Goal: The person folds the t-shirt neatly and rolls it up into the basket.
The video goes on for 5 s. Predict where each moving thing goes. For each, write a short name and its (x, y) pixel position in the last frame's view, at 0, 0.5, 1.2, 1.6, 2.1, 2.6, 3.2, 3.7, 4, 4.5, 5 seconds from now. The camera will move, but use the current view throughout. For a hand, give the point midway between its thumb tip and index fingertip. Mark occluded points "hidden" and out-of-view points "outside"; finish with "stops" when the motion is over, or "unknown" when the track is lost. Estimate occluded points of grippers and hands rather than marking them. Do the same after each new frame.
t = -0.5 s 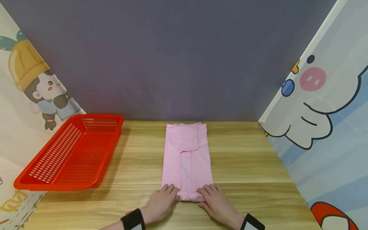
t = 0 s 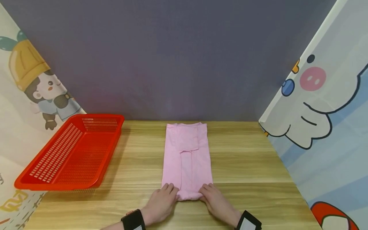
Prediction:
pink t-shirt: (187, 162) (187, 162) (187, 161) (187, 161) (187, 160) (187, 159) (187, 158) (187, 157) stops
left hand: (179, 198) (178, 197) (178, 194) (179, 193) (177, 192) (178, 189) (178, 186) (178, 184) (179, 184) stops
right hand: (200, 199) (200, 198) (199, 196) (200, 197) (200, 192) (200, 192) (201, 190) (202, 185) (201, 186) (201, 185) (200, 183)

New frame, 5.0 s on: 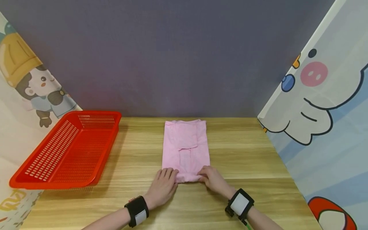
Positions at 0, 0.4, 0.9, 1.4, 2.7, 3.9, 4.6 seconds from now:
pink t-shirt: (186, 152) (186, 151) (186, 150) (186, 149) (186, 147) stops
left hand: (179, 179) (178, 178) (177, 174) (177, 174) (178, 169) (180, 166) (180, 164)
right hand: (199, 180) (200, 178) (198, 173) (199, 174) (197, 170) (197, 166) (195, 165)

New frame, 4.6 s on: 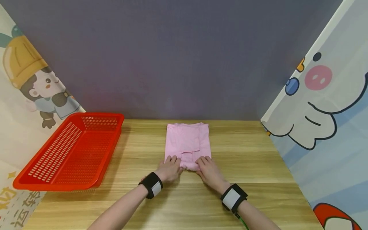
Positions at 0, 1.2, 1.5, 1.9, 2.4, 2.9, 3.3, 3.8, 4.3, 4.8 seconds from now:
pink t-shirt: (188, 147) (188, 146) (188, 145) (188, 145) (188, 144) (187, 145) (186, 151) (185, 154) stops
left hand: (182, 167) (182, 161) (182, 160) (181, 161) (181, 158) (181, 159) (179, 170) (175, 172) (174, 171) (176, 167)
right hand: (198, 168) (196, 163) (196, 164) (196, 163) (197, 160) (198, 161) (196, 169) (196, 173) (195, 168) (196, 166)

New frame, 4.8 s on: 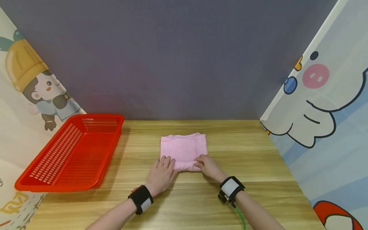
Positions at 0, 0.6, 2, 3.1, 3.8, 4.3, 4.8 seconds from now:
pink t-shirt: (183, 153) (184, 152) (183, 149) (184, 147) stops
left hand: (176, 166) (176, 165) (177, 160) (178, 157) (178, 154) (177, 153) (176, 149)
right hand: (196, 165) (195, 163) (193, 160) (194, 155) (194, 154) (194, 149) (193, 148)

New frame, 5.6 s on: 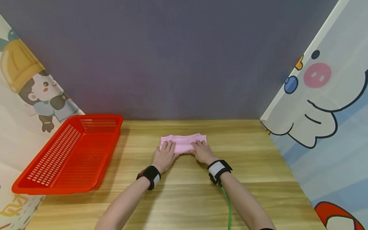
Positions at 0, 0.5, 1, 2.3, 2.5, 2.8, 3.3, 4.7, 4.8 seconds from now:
pink t-shirt: (183, 144) (183, 144) (184, 147) (183, 149) (183, 150) (182, 151) (183, 151) (180, 152) (180, 152)

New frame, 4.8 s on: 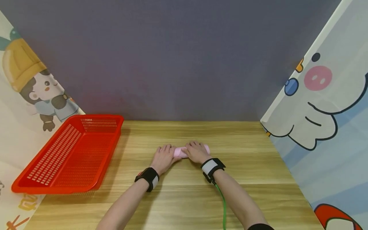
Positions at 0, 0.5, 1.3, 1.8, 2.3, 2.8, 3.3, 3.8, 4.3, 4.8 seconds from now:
pink t-shirt: (181, 153) (181, 152) (181, 158) (182, 158) (182, 161) (173, 156) (158, 149) (143, 138) (131, 132) (114, 143)
left hand: (179, 154) (179, 153) (181, 163) (181, 164) (180, 168) (172, 153) (157, 146) (141, 136) (125, 129) unknown
right hand: (185, 149) (184, 150) (191, 152) (199, 146) (193, 145) (182, 137) (169, 130) (158, 126) (157, 127) (165, 130)

